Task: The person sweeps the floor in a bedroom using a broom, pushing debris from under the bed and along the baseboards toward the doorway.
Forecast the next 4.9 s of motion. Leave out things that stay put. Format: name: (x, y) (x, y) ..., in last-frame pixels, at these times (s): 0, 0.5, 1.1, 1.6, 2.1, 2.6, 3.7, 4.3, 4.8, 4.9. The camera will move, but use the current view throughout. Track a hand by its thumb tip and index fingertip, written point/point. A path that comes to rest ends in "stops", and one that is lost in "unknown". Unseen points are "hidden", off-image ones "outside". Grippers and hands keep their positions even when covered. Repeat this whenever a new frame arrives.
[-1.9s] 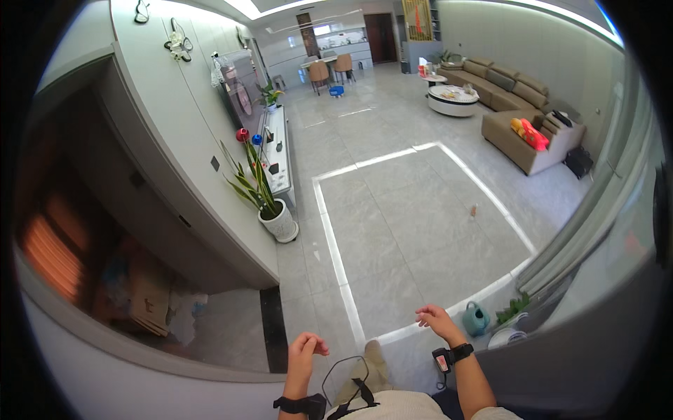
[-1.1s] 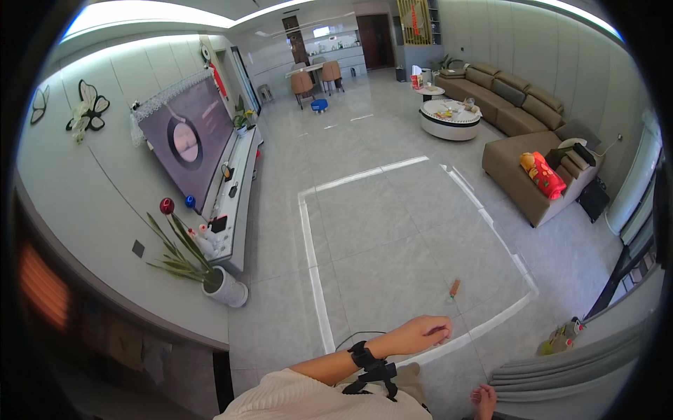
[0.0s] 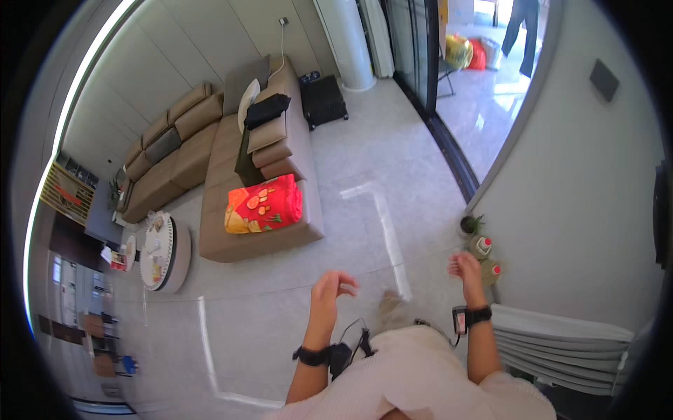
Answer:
long-handled broom with yellow tip: hidden hidden (572, 203) (572, 203) (572, 203) (567, 212) (501, 127) (373, 99) (323, 124) (301, 145)
white and yellow long-handled dustpan: hidden hidden (545, 165) (545, 165) (545, 165) (545, 165) (522, 154) (432, 130) (341, 171) (320, 204)
left hand: (333, 275)/(349, 282) (298, 162)/(315, 156) (414, 45)/(433, 49) (482, 60)/(498, 67) (543, 78)/(555, 87) (571, 128)/(572, 138) (549, 156)/(551, 163) (454, 131)/(457, 143) (374, 184)/(373, 195) (347, 212)/(343, 227)
right hand: (461, 258)/(455, 258) (420, 148)/(412, 151) (477, 75)/(462, 66) (524, 95)/(514, 88) (569, 153)/(565, 145) (589, 208)/(590, 214) (496, 94)/(502, 97) (371, 75)/(369, 79) (300, 97)/(295, 102) (284, 113)/(279, 119)

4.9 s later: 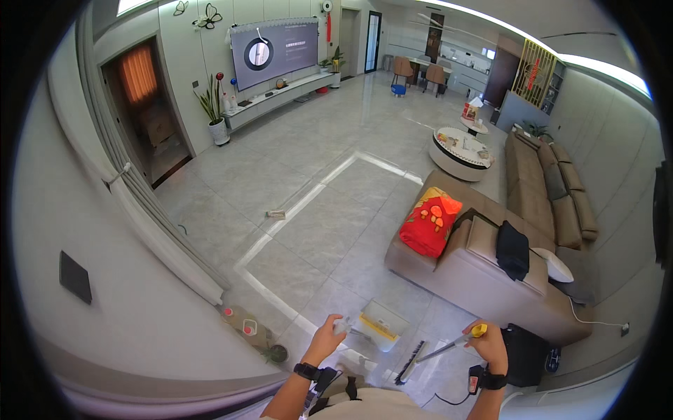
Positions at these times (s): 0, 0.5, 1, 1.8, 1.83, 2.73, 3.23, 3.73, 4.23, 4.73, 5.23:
long-handled broom with yellow tip: (442, 350) (368, 241) (287, 173) (199, 124) (197, 122) (153, 133) (117, 152) (91, 174) (78, 178) (79, 170) (80, 167)
white and yellow long-handled dustpan: (376, 327) (310, 247) (234, 204) (194, 151) (193, 150) (138, 160) (111, 179) (90, 193) (80, 196) (82, 198) (87, 206)
left hand: (345, 335)/(339, 323) (279, 242)/(273, 237) (225, 212)/(220, 208) (172, 153)/(171, 158) (170, 153)/(170, 158) (132, 161)/(131, 163) (113, 174)/(111, 176) (89, 190)/(88, 192) (76, 196)/(75, 197) (77, 198)/(76, 199) (79, 208)/(78, 210)
right hand: (474, 345)/(470, 337) (387, 225)/(384, 218) (287, 150)/(282, 148) (197, 109)/(199, 109) (193, 107)/(195, 108) (149, 121)/(151, 120) (113, 143)/(114, 142) (88, 165)/(90, 164) (75, 171)/(76, 171) (77, 161)/(78, 161) (76, 162)/(77, 162)

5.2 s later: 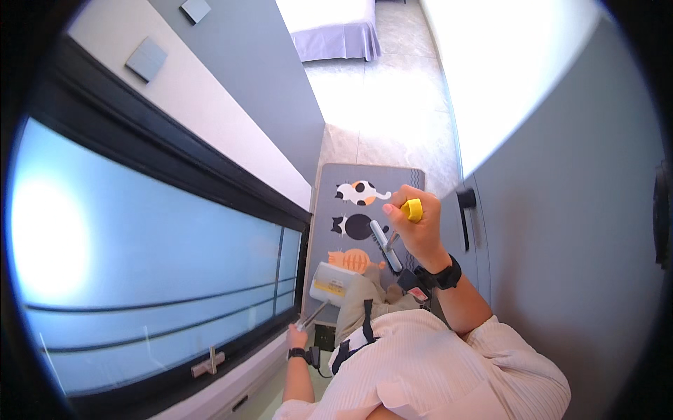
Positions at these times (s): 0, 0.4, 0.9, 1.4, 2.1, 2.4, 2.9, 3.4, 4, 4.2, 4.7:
long-handled broom with yellow tip: (393, 237) (366, 84) (390, 35) outside outside outside outside outside outside outside (399, 1)
white and yellow long-handled dustpan: (330, 287) (315, 240) hidden hidden hidden hidden hidden hidden hidden hidden hidden
left hand: (303, 330)/(296, 327) (305, 220)/(304, 219) (384, 55)/(385, 51) (391, 11)/(394, 10) outside outside outside outside outside outside outside
right hand: (385, 207)/(396, 215) (386, 59)/(390, 66) (398, 7)/(401, 9) outside outside outside outside outside outside outside outside

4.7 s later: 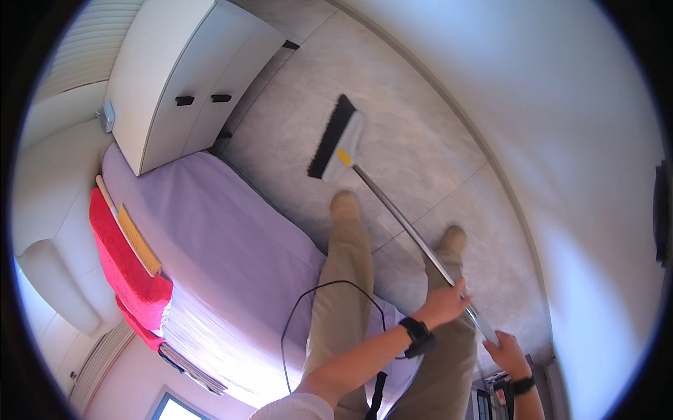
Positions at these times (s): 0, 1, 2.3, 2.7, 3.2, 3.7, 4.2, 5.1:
long-handled broom with yellow tip: (410, 231) (477, 289) (329, 55) (328, 80) (305, 22) (362, 29) (285, 57) (343, 123)
left hand: (468, 296)/(457, 286) (505, 350)/(497, 348) (375, 89)/(367, 95) (366, 129)/(357, 133) (337, 43)/(334, 53) (406, 54)/(402, 62) (300, 84)/(294, 89) (360, 178)/(347, 180)
right hand: (483, 342)/(490, 342) (506, 404)/(506, 414) (407, 144)/(420, 181) (384, 202)/(385, 235) (361, 78)/(380, 104) (474, 103)/(493, 146) (289, 138)/(276, 161) (384, 300)/(382, 312)

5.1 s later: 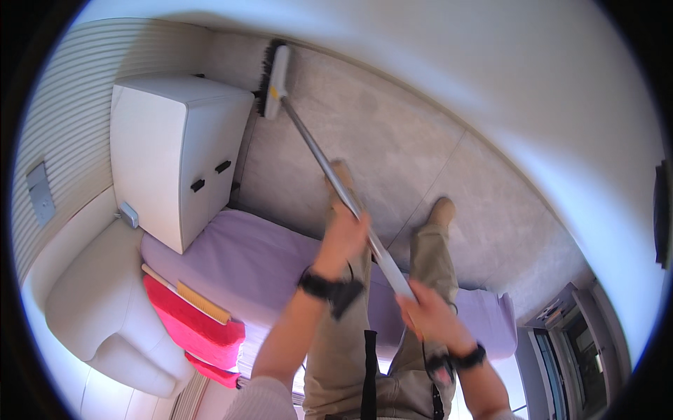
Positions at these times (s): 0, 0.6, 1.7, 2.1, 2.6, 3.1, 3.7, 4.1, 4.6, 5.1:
long-handled broom with yellow tip: (334, 181) (490, 265) (522, 296) (416, 263) (348, 240) (515, 297) (398, 196) (484, 239) (541, 307) (495, 273)
left hand: (361, 211)/(353, 213) (509, 291)/(491, 286) (539, 313)/(523, 305) (460, 273)/(439, 266) (373, 234)/(374, 244) (532, 309)/(516, 301) (418, 193)/(406, 201) (503, 261)/(477, 248) (548, 337)/(536, 325) (499, 282)/(490, 287)
right hand: (398, 296)/(400, 303) (524, 345)/(516, 354) (547, 359)/(542, 362) (491, 329)/(486, 331) (405, 282)/(410, 290) (537, 352)/(528, 359) (437, 241)/(431, 247) (515, 292)/(506, 296) (552, 359)/(545, 360) (518, 310)/(515, 310)

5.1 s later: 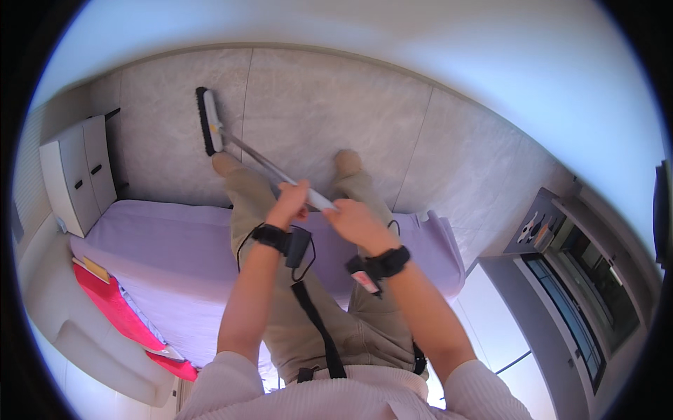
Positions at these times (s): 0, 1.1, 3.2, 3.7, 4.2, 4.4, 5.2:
long-handled broom with yellow tip: (271, 168) (178, 198) (137, 174) (223, 161) (125, 153) (136, 130) (215, 151)
left hand: (311, 184)/(308, 197) (207, 211)/(214, 223) (145, 159)/(155, 160) (243, 130)/(269, 141) (140, 124)/(157, 128) (151, 106)/(167, 112) (265, 141)/(283, 148)
right hand: (337, 212)/(345, 216) (248, 295)/(237, 246) (138, 181)/(147, 175) (177, 190)/(184, 206) (124, 156)/(137, 157) (143, 132)/(157, 135) (260, 203)/(282, 205)

